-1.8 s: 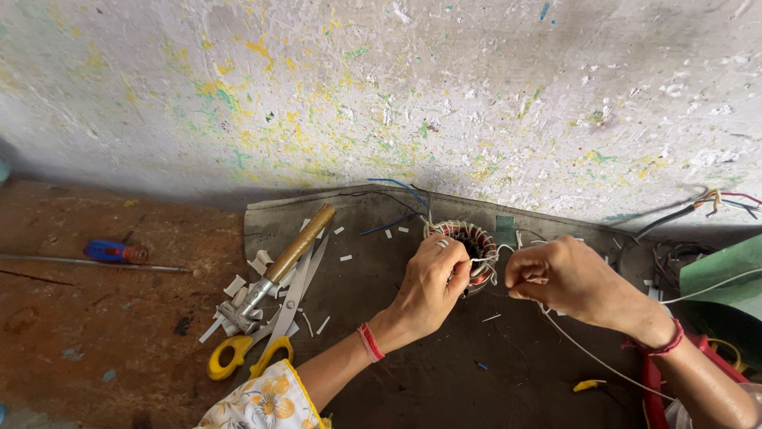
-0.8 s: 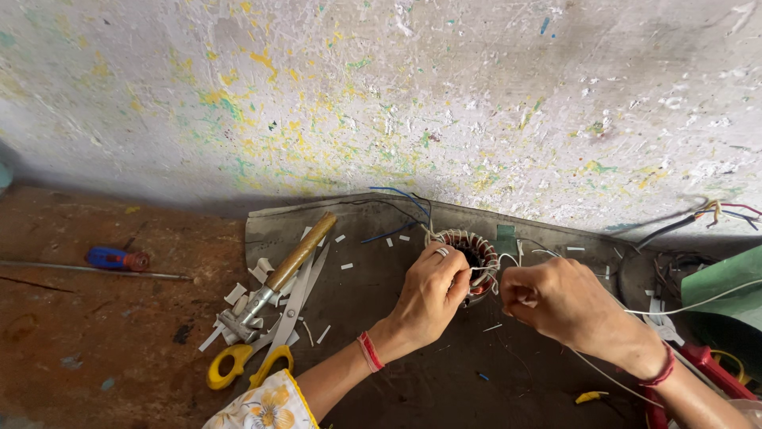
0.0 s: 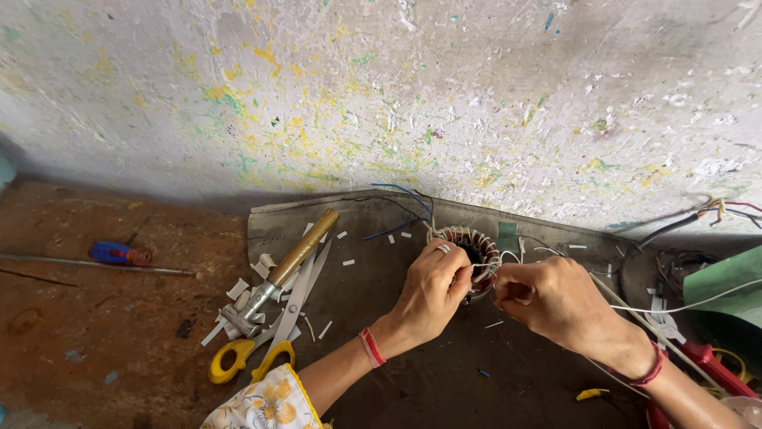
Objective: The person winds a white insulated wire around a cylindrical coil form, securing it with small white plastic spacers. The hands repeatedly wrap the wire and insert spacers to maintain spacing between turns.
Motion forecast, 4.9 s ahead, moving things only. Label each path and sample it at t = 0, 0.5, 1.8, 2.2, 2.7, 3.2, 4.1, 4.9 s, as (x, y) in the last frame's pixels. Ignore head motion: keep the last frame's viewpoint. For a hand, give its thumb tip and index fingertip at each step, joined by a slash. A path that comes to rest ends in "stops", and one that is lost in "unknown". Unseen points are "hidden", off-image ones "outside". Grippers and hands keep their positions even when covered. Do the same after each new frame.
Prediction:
long white binding cord: (514, 262) (515, 260) (524, 273) (525, 273) (526, 288) (528, 294) (520, 283) (499, 258)
right hand: (503, 300)/(501, 291) (499, 302)/(499, 291) (505, 308)/(503, 300) (503, 318)/(503, 308) (523, 307)/(529, 301) (522, 295)/(525, 292) (500, 293)/(502, 283) (490, 302)/(501, 290)

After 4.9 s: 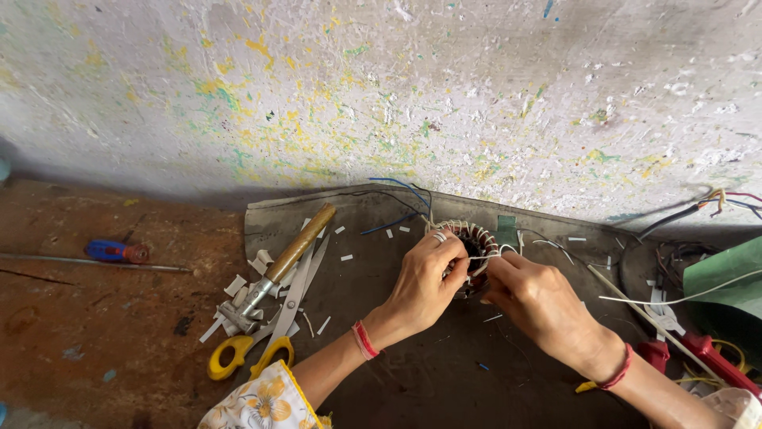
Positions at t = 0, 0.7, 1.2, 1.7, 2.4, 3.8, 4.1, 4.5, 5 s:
long white binding cord: (498, 254) (495, 277) (532, 328) (534, 324) (537, 326) (508, 274) (502, 293) (503, 292) (512, 266)
right hand: (489, 299)/(500, 286) (482, 306)/(470, 266) (473, 302)/(468, 279) (480, 259)/(469, 242) (478, 265)/(477, 249) (689, 145)/(677, 129) (498, 286)/(511, 262) (503, 277)/(502, 267) (551, 216)/(552, 218)

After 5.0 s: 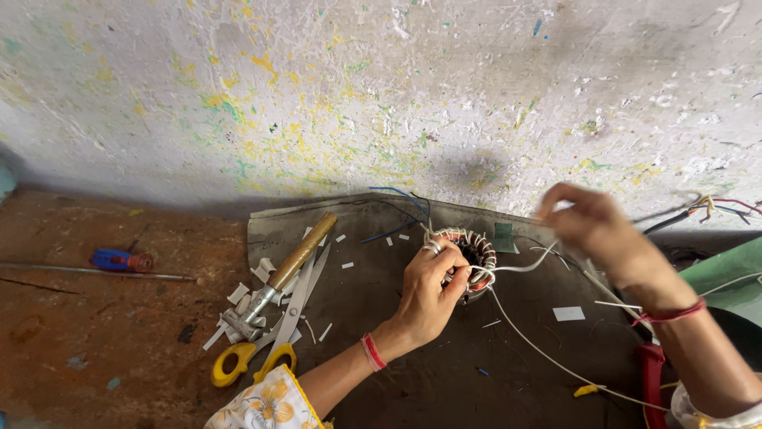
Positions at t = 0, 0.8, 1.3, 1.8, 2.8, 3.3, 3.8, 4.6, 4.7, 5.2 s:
long white binding cord: (506, 271) (500, 317) (496, 301) (508, 330) (500, 277) (511, 313) (509, 306) (508, 317) (507, 286) (499, 293)
left hand: (466, 269)/(461, 271) (470, 277)/(466, 277) (471, 276)/(466, 277) (468, 277)/(466, 276) (474, 277)/(469, 283) (474, 278)/(472, 273) (498, 297)/(467, 280) (493, 291)/(469, 286) (494, 291)/(469, 288) (482, 291)/(467, 289)
right hand: (542, 222)/(544, 223) (488, 310)/(482, 299) (488, 309)/(496, 297) (494, 325)/(497, 321) (529, 210)/(531, 246) (504, 243)/(513, 274) (504, 243)/(511, 270) (525, 271)/(530, 289) (538, 239)/(537, 265) (482, 276)/(488, 257)

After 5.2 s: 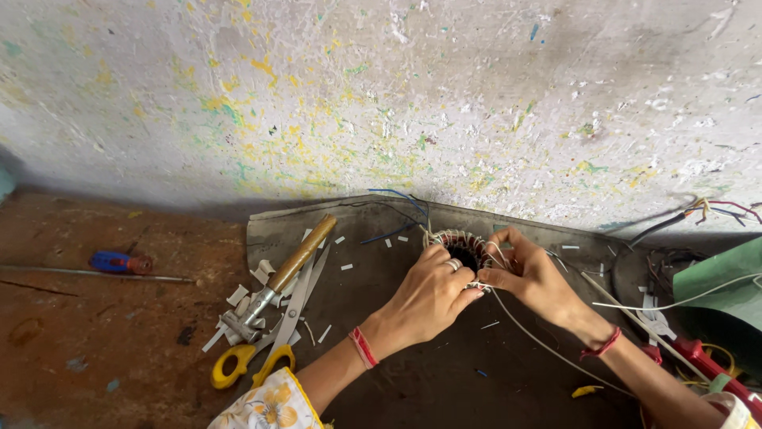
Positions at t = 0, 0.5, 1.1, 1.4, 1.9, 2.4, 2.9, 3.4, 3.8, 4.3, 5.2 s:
long white binding cord: (497, 293) (500, 305) (497, 293) (503, 301) (492, 295) (496, 294) (499, 303) (496, 306) (508, 303) (494, 313) (494, 313)
left hand: (480, 292)/(465, 290) (473, 294)/(463, 289) (471, 283)/(461, 285) (467, 294)/(454, 294) (458, 289)/(458, 290) (470, 284)/(468, 282) (468, 286)/(465, 285) (487, 302)/(466, 280) (475, 288)/(466, 287) (488, 305)/(470, 290) (462, 297)/(464, 285)
right hand: (479, 276)/(486, 257) (476, 286)/(471, 270) (478, 279)/(474, 269) (474, 282)/(474, 277) (473, 282)/(476, 275) (498, 261)/(489, 252) (491, 290)/(495, 282) (486, 288)/(489, 283) (479, 294)/(482, 294) (488, 293)/(486, 291) (483, 295)/(479, 280)

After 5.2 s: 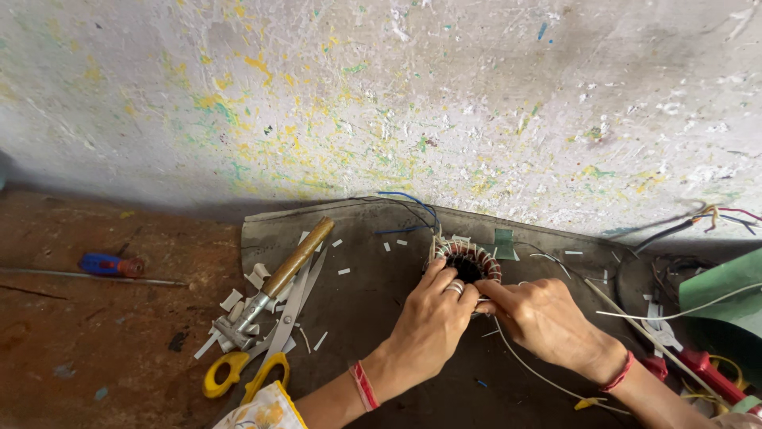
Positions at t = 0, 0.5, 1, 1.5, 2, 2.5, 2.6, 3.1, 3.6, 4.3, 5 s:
long white binding cord: (498, 324) (516, 353) (502, 329) (497, 309) (508, 289) (523, 309) (522, 305) (526, 305) (503, 302) (503, 301) (513, 304)
left hand: (465, 308)/(467, 295) (464, 306)/(470, 295) (474, 313)/(471, 295) (473, 300)/(482, 290) (477, 292)/(476, 298) (474, 288)/(468, 297) stops
right hand: (487, 305)/(482, 289) (486, 308)/(479, 286) (479, 310)/(480, 286) (516, 272)/(501, 272) (573, 220)/(539, 234) (554, 277)/(548, 246) (557, 282)/(536, 246) (550, 294)/(548, 282) (522, 334)/(519, 319) (528, 325)/(539, 317) (540, 307)/(536, 298)

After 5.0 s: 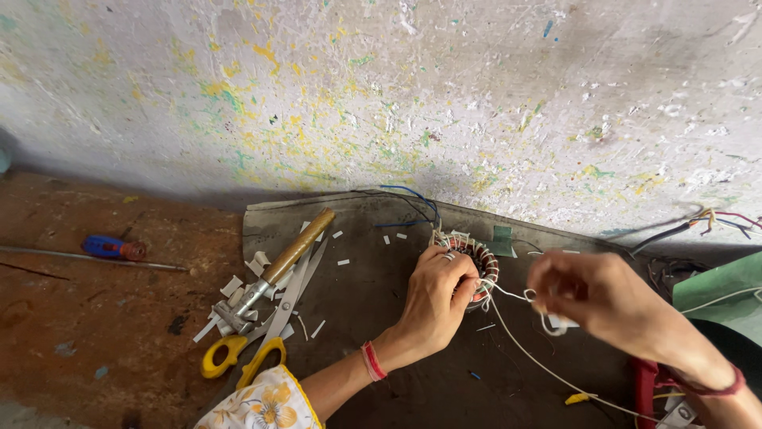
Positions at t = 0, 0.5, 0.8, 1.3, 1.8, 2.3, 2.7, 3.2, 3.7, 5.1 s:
long white binding cord: (512, 297) (500, 320) (499, 319) (504, 321) (508, 319) (506, 320) (505, 317) (501, 312) (505, 313) (499, 316)
left hand: (475, 277)/(469, 283) (477, 283)/(472, 289) (477, 282)/(473, 289) (480, 284)/(472, 291) (482, 286)/(477, 292) (483, 286)/(479, 291) (482, 286)/(478, 290) (484, 286)/(479, 290) (485, 289)/(482, 292) (484, 284)/(483, 286)
right hand: (538, 301)/(534, 291) (492, 285)/(511, 288) (491, 296)/(495, 284) (486, 275)/(480, 269) (527, 258)/(520, 248) (504, 275)/(509, 274) (507, 283)/(503, 257) (500, 275)/(511, 269) (498, 281)/(498, 269) (498, 304)/(506, 294)

